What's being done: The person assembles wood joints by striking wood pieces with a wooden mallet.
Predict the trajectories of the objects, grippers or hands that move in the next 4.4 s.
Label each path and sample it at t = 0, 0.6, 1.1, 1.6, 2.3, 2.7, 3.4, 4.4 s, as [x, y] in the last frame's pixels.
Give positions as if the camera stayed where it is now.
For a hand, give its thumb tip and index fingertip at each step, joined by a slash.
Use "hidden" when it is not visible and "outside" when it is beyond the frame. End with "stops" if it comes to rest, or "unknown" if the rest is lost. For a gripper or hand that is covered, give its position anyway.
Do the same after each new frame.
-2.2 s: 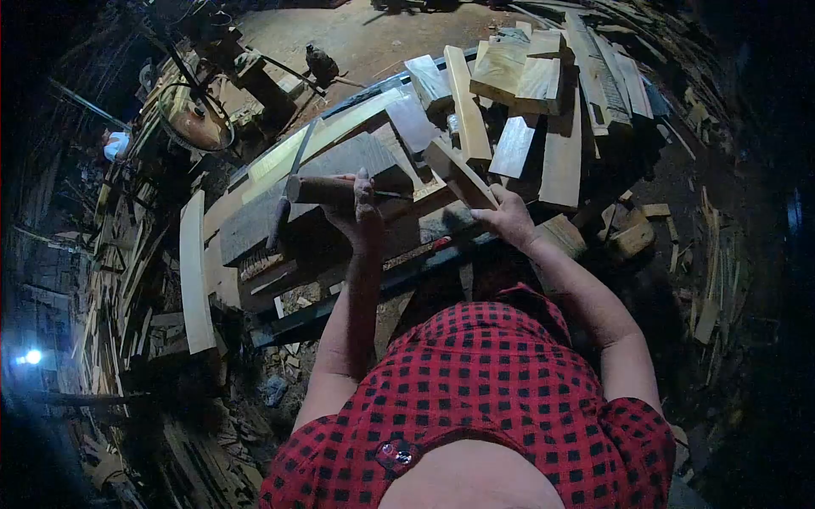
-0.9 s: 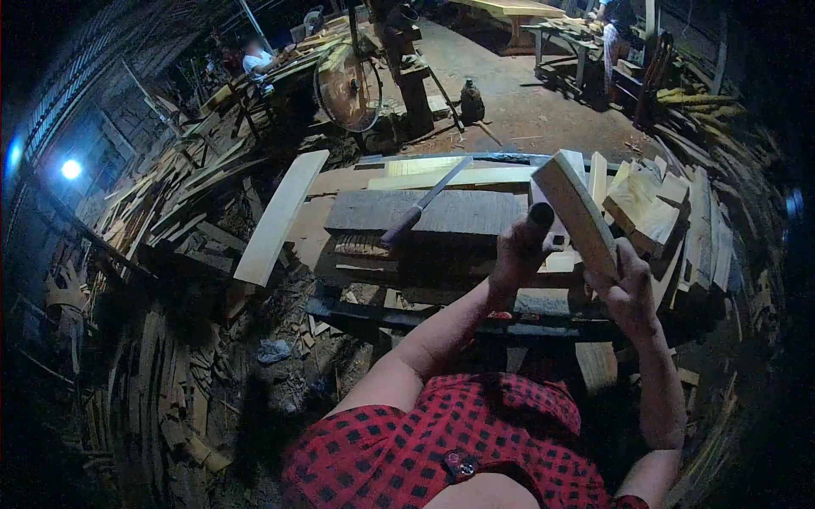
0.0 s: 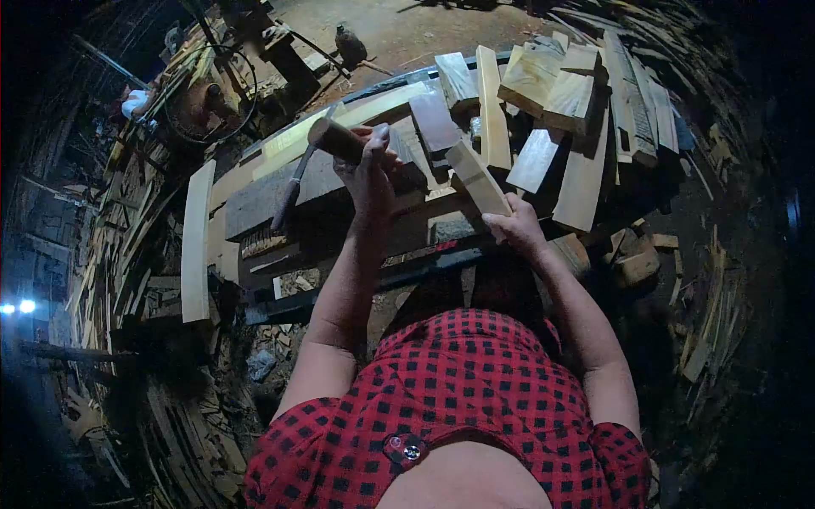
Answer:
chisel with round wooden handle: [350, 146] [391, 147] [407, 143] [420, 151] [409, 147] [415, 146] [427, 151] [377, 150]
rectangular wooden block mallet: [481, 183] [480, 181] [481, 186] [451, 128] [479, 180] [479, 180] [550, 55] [484, 190]
left hand: [382, 136]/[367, 134] [432, 146]/[422, 148] [438, 149]/[428, 147] [452, 160]/[444, 136] [441, 160]/[429, 136] [445, 160]/[434, 133] [453, 162]/[443, 141] [414, 150]/[403, 157]
right hand: [487, 216]/[496, 208] [488, 217]/[495, 211] [490, 221]/[502, 212] [514, 185]/[517, 146] [489, 211]/[491, 197] [491, 209]/[494, 201] [539, 157]/[557, 124] [493, 226]/[506, 212]

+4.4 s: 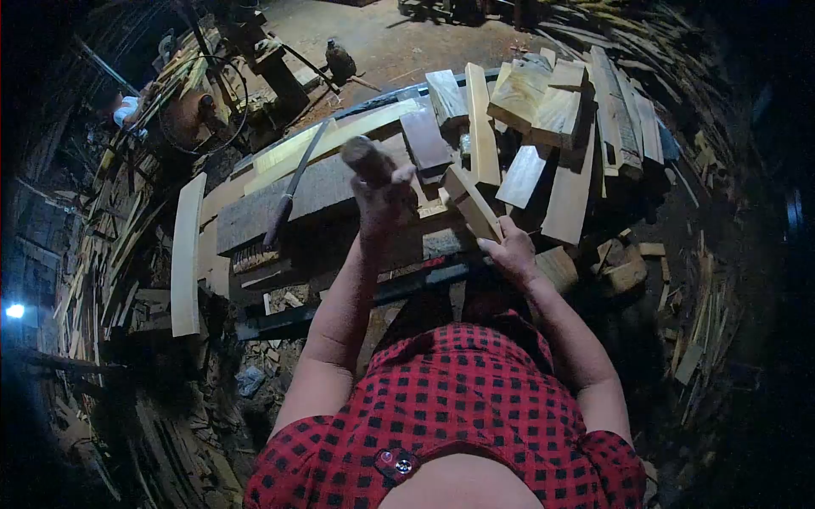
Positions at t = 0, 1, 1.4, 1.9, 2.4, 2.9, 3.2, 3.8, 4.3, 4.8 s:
chisel with round wooden handle: [372, 168] [384, 169] [413, 170] [412, 173] [408, 174] [411, 169] [417, 173] [420, 172] [431, 172] [406, 182]
rectangular wooden block mallet: [474, 206] [473, 207] [478, 205] [465, 162] [466, 202] [470, 203] [472, 204] [513, 122] [541, 35] [430, 156]
left hand: [408, 168]/[397, 175] [427, 173]/[418, 174] [442, 182]/[431, 173] [439, 187]/[431, 167] [439, 186]/[426, 171] [442, 175]/[427, 169] [447, 187]/[432, 174] [444, 184]/[435, 169] [454, 201]/[451, 169] [440, 175]/[428, 170]
right hand: [484, 241]/[496, 228] [481, 244]/[495, 229] [487, 239]/[489, 222] [502, 227]/[498, 198] [475, 229]/[480, 222] [478, 225]/[481, 220] [479, 230]/[481, 223] [547, 200]/[543, 160] [544, 173]/[562, 131] [470, 212]/[477, 178]

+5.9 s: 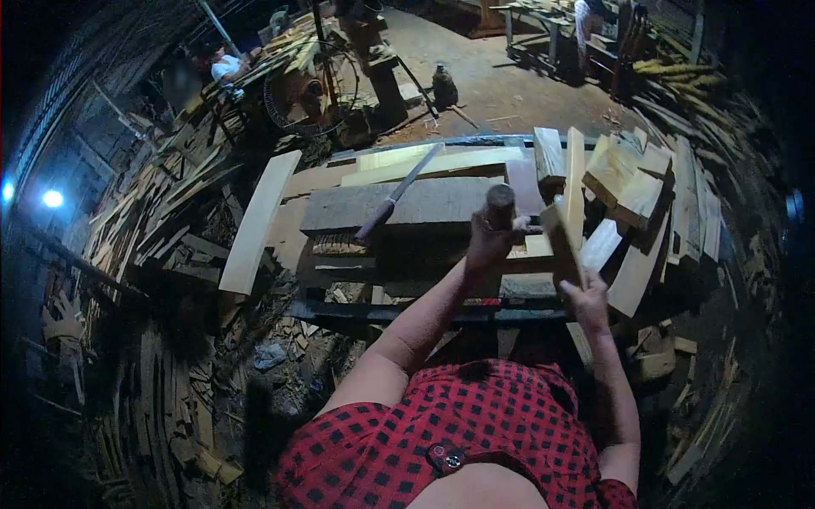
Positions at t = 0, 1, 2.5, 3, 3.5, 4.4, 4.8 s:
chisel with round wooden handle: [500, 210] [514, 219] [482, 204] [493, 202] [497, 209] [526, 215] [515, 209]
rectangular wooden block mallet: [564, 248] [561, 249] [553, 253] [552, 251] [553, 257] [581, 207] [563, 230]
left hand: [528, 219]/[518, 219] [539, 226]/[529, 225] [512, 217]/[503, 216] [521, 217]/[511, 220] [518, 223]/[516, 215] [544, 234]/[542, 209] [538, 230]/[531, 215]
right hand: [566, 286]/[572, 274] [559, 286]/[570, 281] [560, 280]/[559, 274] [559, 281]/[561, 276] [561, 287]/[567, 280] [614, 261]/[628, 237] [573, 280]/[583, 267]

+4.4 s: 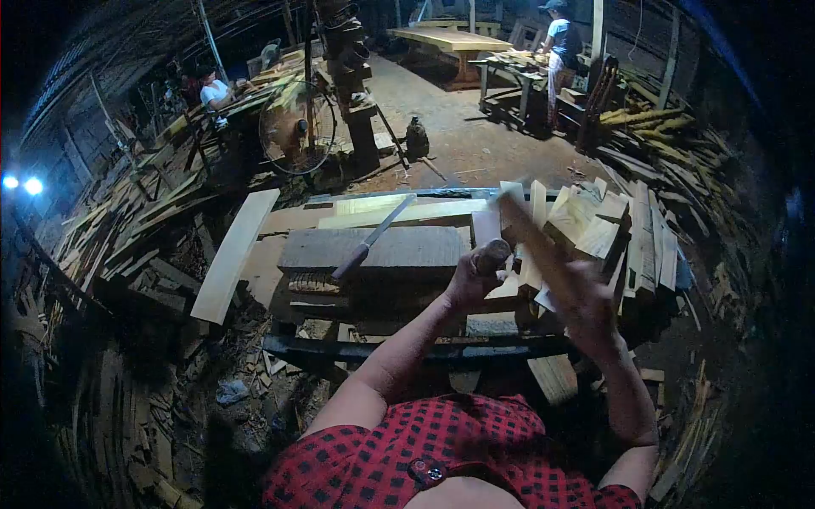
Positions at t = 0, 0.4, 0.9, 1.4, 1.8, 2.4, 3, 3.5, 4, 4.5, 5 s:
chisel with round wooden handle: [490, 258] [481, 254] [467, 247] [477, 257] [490, 261] [454, 257] [478, 257] [481, 259] [489, 256] [494, 256] [439, 252]
rectangular wooden block mallet: [537, 248] [523, 271] [510, 291] [523, 288] [542, 238] [514, 291] [529, 270] [561, 208] [592, 186] [583, 204] [512, 295]
left hand: [507, 275]/[505, 253] [501, 272]/[495, 260] [493, 255]/[484, 257] [499, 268]/[493, 265] [506, 274]/[503, 261] [480, 263]/[474, 263] [499, 268]/[488, 269] [498, 273]/[493, 263] [505, 277]/[500, 261] [507, 274]/[508, 254] [465, 251]/[458, 258]
right hand: [567, 290]/[578, 270] [533, 314]/[542, 303] [514, 317]/[520, 317] [529, 311]/[531, 306] [560, 294]/[573, 272] [514, 320]/[521, 314] [535, 300]/[539, 293] [579, 268]/[594, 247] [591, 258]/[602, 236] [563, 272]/[577, 257] [517, 328]/[529, 319]

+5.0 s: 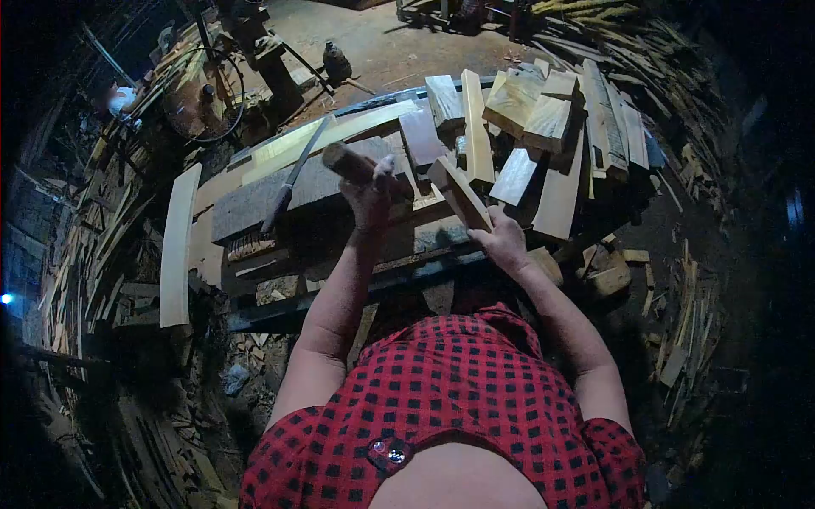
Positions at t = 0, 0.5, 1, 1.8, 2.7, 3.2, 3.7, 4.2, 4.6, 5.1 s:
chisel with round wooden handle: [357, 169] [375, 153] [387, 152] [417, 157] [419, 156] [378, 159] [324, 168] [377, 155] [402, 156] [426, 159]
rectangular wooden block mallet: [460, 196] [461, 205] [462, 206] [457, 144] [495, 70] [489, 128] [455, 193] [458, 194] [458, 194] [542, 78]
left hand: [387, 159]/[381, 169] [412, 150]/[400, 161] [424, 154]/[413, 160] [438, 170]/[434, 147] [444, 171]/[435, 156] [410, 165]/[405, 166] [351, 149]/[346, 158] [411, 154]/[398, 162] [438, 163]/[426, 169] [443, 177]/[443, 156]
right hand: [475, 232]/[487, 219] [472, 241]/[485, 227] [471, 241]/[485, 227] [506, 186]/[513, 153] [530, 153]/[541, 122] [499, 189]/[502, 172] [461, 229]/[478, 216] [463, 228]/[479, 217] [462, 229]/[478, 217] [509, 156]/[527, 133]

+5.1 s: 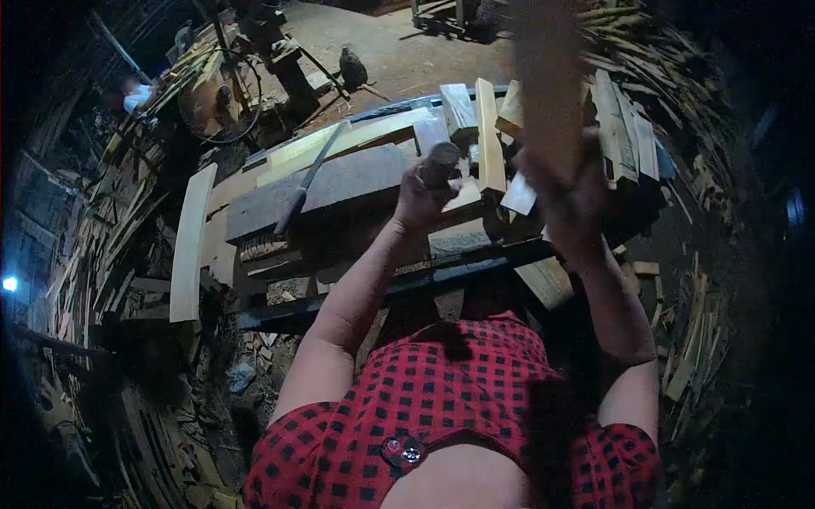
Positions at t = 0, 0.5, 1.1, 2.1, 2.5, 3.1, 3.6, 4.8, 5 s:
chisel with round wooden handle: [438, 167] [435, 167] [435, 169] [378, 176] [394, 170] [406, 169] [408, 171] [378, 181] [377, 177]
rectangular wooden block mallet: [550, 89] [478, 146] [529, 92] [470, 204] [471, 204] [459, 123] [550, 101] [466, 205] [466, 204]
left hand: [454, 185]/[455, 165] [455, 187]/[450, 168] [458, 189]/[455, 169] [411, 163]/[404, 174] [430, 169]/[422, 177] [438, 178]/[431, 177] [439, 178]/[432, 182] [402, 165]/[397, 171] [402, 165]/[398, 171]
right hand: [517, 165]/[535, 144] [514, 193]/[522, 163] [512, 184]/[522, 153] [478, 241]/[494, 229] [478, 241]/[493, 226] [492, 172]/[509, 143] [494, 180]/[515, 141] [482, 240]/[492, 223] [480, 239]/[491, 224]

